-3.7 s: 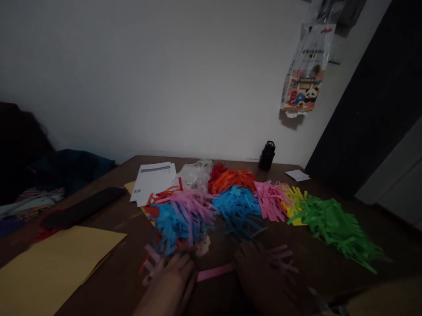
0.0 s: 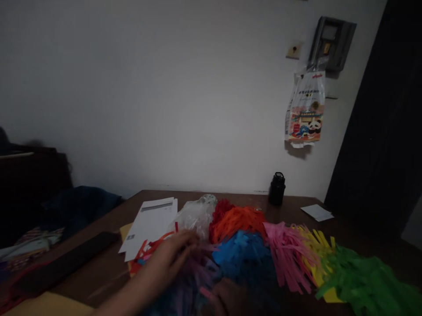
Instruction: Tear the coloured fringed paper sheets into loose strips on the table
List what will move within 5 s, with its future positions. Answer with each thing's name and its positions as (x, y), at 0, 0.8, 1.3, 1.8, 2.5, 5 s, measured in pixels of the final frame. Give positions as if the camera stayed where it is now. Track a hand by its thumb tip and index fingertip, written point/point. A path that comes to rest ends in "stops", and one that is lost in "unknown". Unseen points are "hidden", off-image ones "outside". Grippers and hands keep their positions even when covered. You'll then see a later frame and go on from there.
pink fringed paper sheet: (210, 297) (206, 303) (216, 282) (205, 300) outside hidden
left hand: (198, 245)/(202, 253) (204, 222)/(203, 218) (206, 255)/(203, 264) (202, 277)/(197, 306) (206, 293)/outside unknown
right hand: (211, 294)/(210, 306) (200, 298)/(204, 309) (219, 279)/(212, 296) (214, 297)/(210, 315) (208, 314)/outside (382, 294)/(362, 281)

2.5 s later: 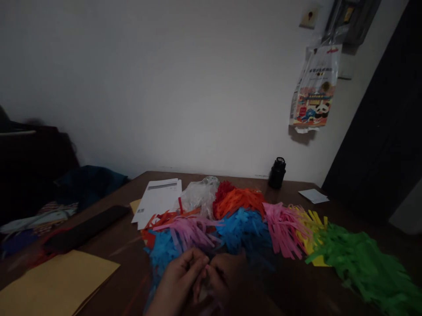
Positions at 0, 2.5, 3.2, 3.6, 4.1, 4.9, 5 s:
stack of yellow fringed paper: (315, 235) (315, 235) (313, 230) (308, 225) (311, 226) (305, 234) (304, 234)
right hand: (212, 269)/(211, 283) (362, 260)/(347, 251) (331, 251)/(324, 248) (316, 248)/(315, 243) (315, 247)/(316, 246) (308, 250)/(305, 251) (307, 247)/(304, 247)

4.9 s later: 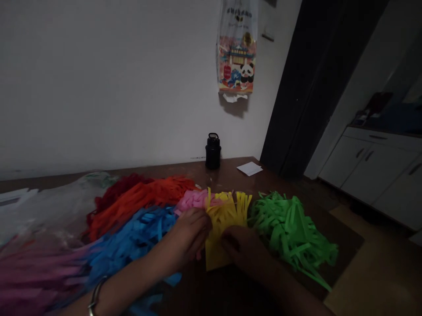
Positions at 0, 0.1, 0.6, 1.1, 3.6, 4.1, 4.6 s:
stack of yellow fringed paper: (226, 221) (226, 222) (226, 221) (226, 221) (232, 216) (231, 189) (247, 212)
yellow fringed paper sheet: hidden hidden hidden hidden hidden (250, 250) (255, 267)
right hand: (223, 243)/(221, 245) (222, 240)/(220, 241) (213, 242)/(213, 237) (215, 238)/(213, 240) (237, 259)/(239, 262) (249, 276)/(247, 282) outside

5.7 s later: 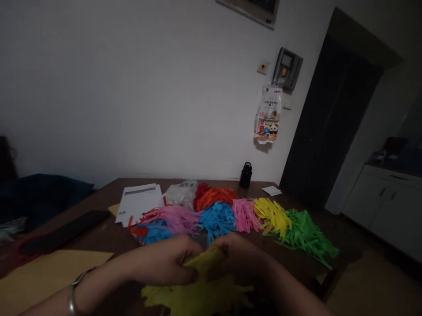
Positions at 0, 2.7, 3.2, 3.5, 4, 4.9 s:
yellow fringed paper sheet: (201, 277) (197, 265) (203, 265) (203, 265) (200, 264) (203, 266)
yellow fringed paper sheet: (201, 293) (202, 268) (202, 264) stops
right hand: (207, 288)/(203, 262) (220, 280)/(211, 281) (221, 256)/(218, 261) (222, 255)/(219, 257) (210, 269)/(212, 275) (220, 260)/(221, 266)

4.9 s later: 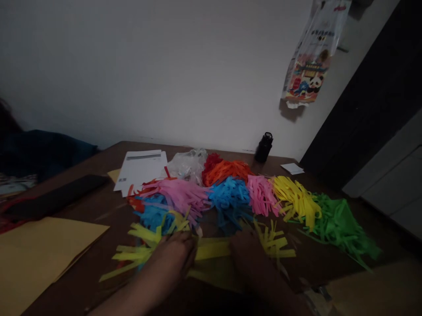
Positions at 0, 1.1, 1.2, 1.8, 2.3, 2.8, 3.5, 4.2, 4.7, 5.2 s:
yellow fringed paper sheet: (212, 248) (210, 247) (210, 248) (211, 263) (215, 259) (211, 255) (214, 260) (215, 249) (221, 218) (295, 173)
yellow fringed paper sheet: (214, 272) (214, 272) (214, 272) (214, 272) (214, 272) (214, 272) (214, 272) (214, 272) (226, 265) (221, 253)
left hand: (192, 247)/(194, 257) (209, 255)/(206, 259) (206, 260)/(202, 266) (202, 271)/(194, 272) (192, 260)/(202, 252) (205, 263)/(203, 263) (196, 260)/(200, 263) (210, 253)/(211, 260) (204, 268)/(221, 260) (196, 259)/(209, 234)
right hand: (232, 243)/(233, 250) (212, 253)/(213, 259) (214, 257)/(214, 263) (225, 266)/(226, 274) (239, 245)/(237, 252) (212, 254)/(218, 263) (231, 255)/(230, 262) (216, 255)/(219, 262) (246, 204)/(243, 212) (322, 175)/(316, 175)

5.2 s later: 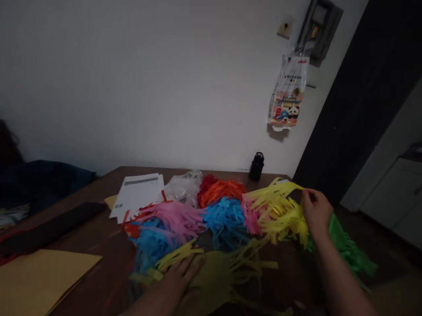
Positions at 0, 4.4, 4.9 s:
yellow fringed paper sheet: (214, 276) (202, 248) (198, 248)
left hand: (190, 289)/(204, 260) (191, 192)/(189, 191) unknown
right hand: (305, 191)/(301, 192) (202, 242)/(200, 251) (207, 236)/(205, 250)

